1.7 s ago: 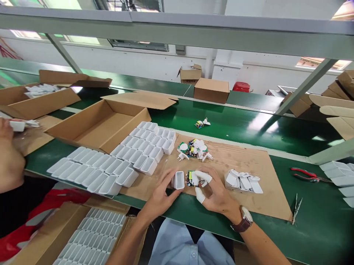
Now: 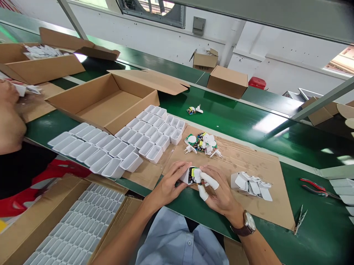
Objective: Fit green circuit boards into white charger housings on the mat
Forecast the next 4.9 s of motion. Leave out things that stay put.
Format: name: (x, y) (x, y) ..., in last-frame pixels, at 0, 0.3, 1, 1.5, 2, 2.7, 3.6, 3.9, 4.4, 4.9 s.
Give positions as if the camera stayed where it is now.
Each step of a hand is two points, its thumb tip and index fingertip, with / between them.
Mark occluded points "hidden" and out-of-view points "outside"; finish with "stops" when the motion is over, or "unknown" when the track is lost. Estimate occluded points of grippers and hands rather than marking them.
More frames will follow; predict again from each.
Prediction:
white charger housing: (186, 176) (187, 175) (194, 180) stops
left hand: (185, 179)/(192, 163) (185, 180)/(193, 163) (189, 184)/(195, 169) (188, 181)/(194, 168) (185, 176)/(189, 167) (180, 176)/(186, 165) (180, 173)/(183, 163) stops
right hand: (204, 184)/(202, 172) (204, 184)/(201, 174) (210, 179)/(200, 173) (199, 182)/(199, 171) (196, 188)/(197, 171) (198, 186)/(196, 173) (199, 185)/(196, 177) (198, 184)/(195, 180) (199, 184)/(194, 180) (198, 185)/(196, 174)

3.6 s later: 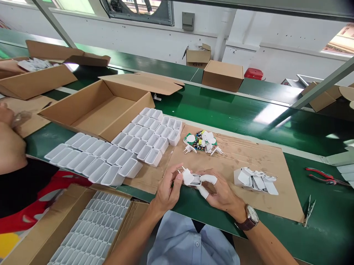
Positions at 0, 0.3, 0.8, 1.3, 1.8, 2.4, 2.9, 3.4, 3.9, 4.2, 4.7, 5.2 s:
white charger housing: (194, 180) (195, 179) (195, 178) (195, 179) (196, 177) (196, 181) (195, 181) (195, 181) (195, 179) (195, 178) (198, 177) (207, 184)
left hand: (180, 175)/(183, 164) (180, 176)/(183, 164) (181, 174)/(184, 164) (181, 174)/(184, 164) (183, 175)/(185, 160) (186, 180)/(189, 168) (184, 186)/(188, 171) (183, 186)/(186, 170) (185, 186)/(185, 169) (185, 185)/(185, 169) (199, 192)/(187, 165) (208, 193)/(204, 176)
right hand: (201, 185)/(197, 178) (200, 184)/(195, 181) (201, 184)/(194, 181) (200, 185)/(196, 175) (201, 184)/(194, 180) (200, 185)/(196, 177) (199, 186)/(192, 177) (201, 187)/(195, 176) (201, 186)/(195, 173) (201, 185)/(195, 172) (203, 178)/(198, 168) (209, 179)/(201, 181)

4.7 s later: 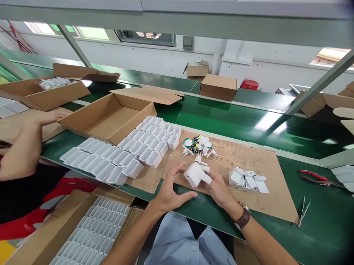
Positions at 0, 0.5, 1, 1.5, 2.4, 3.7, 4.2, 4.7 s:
white charger housing: (194, 175) (200, 178) (201, 179) (199, 172) (194, 173) (195, 174) (226, 178) (242, 176)
bunch of assembled white chargers: (248, 180) (248, 180) (248, 180) (248, 180) (248, 180) (248, 180) (249, 182) (263, 182)
left hand: (194, 189)/(183, 163) (201, 188)/(197, 170) (201, 188)/(197, 170) (195, 184)/(192, 166) (195, 176)/(196, 178) (198, 178)/(200, 174) (226, 182)/(228, 179) (244, 182)/(247, 180)
right hand: (198, 175)/(194, 168) (202, 176)/(196, 178) (202, 177)/(195, 176) (203, 173)/(200, 168) (196, 181)/(199, 163) (197, 185)/(197, 165) (257, 197)/(268, 169) (263, 191)/(273, 166)

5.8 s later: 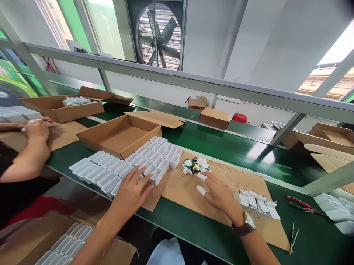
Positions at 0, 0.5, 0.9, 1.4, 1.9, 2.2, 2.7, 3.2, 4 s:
white charger housing: (157, 177) (168, 182) (173, 190) (175, 189) (178, 188) (182, 182) (180, 182) (193, 198) (191, 191)
green circuit board with white plug cap: (188, 166) (184, 165) (188, 165) (194, 181) (196, 182) (197, 182) (197, 184) (203, 175) (200, 176)
left hand: (150, 183)/(152, 175) (163, 188)/(166, 190) (169, 196)/(171, 197) (171, 197)/(174, 193) (178, 196)/(180, 178) (184, 189)/(183, 172) (183, 187)/(179, 170) (190, 205)/(191, 194) (189, 201)/(191, 178)
right hand: (201, 186)/(198, 180) (187, 165)/(185, 163) (188, 169)/(186, 158) (198, 182)/(195, 179) (197, 193)/(196, 178) (201, 191)/(198, 179) (199, 192)/(196, 181) (204, 184)/(207, 169) (201, 186)/(207, 170)

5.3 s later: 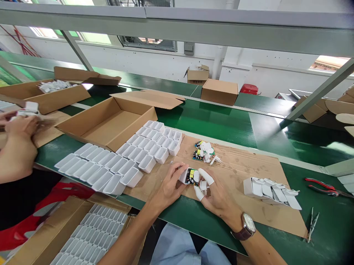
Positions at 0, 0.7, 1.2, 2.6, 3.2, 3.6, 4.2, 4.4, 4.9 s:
left hand: (184, 179)/(189, 166) (184, 180)/(188, 166) (186, 181)/(190, 166) (189, 185)/(191, 167) (188, 190)/(186, 169) (189, 191)/(185, 164) (186, 182)/(186, 165) stops
right hand: (200, 186)/(199, 169) (200, 185)/(199, 169) (200, 184)/(200, 169) (201, 185)/(205, 167) (201, 189)/(205, 170) (202, 188)/(206, 170) (202, 187)/(201, 172) stops

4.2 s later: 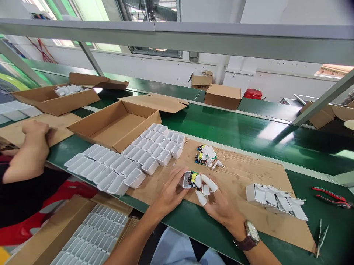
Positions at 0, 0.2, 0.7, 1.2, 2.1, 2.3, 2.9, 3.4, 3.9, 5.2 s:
right hand: (204, 191)/(202, 175) (203, 193)/(201, 176) (201, 190)/(200, 174) (201, 190)/(199, 173) (200, 191)/(199, 174) (200, 191)/(199, 174) (200, 192)/(198, 175) (200, 190)/(198, 175) (200, 190)/(198, 175) (197, 192)/(196, 176)

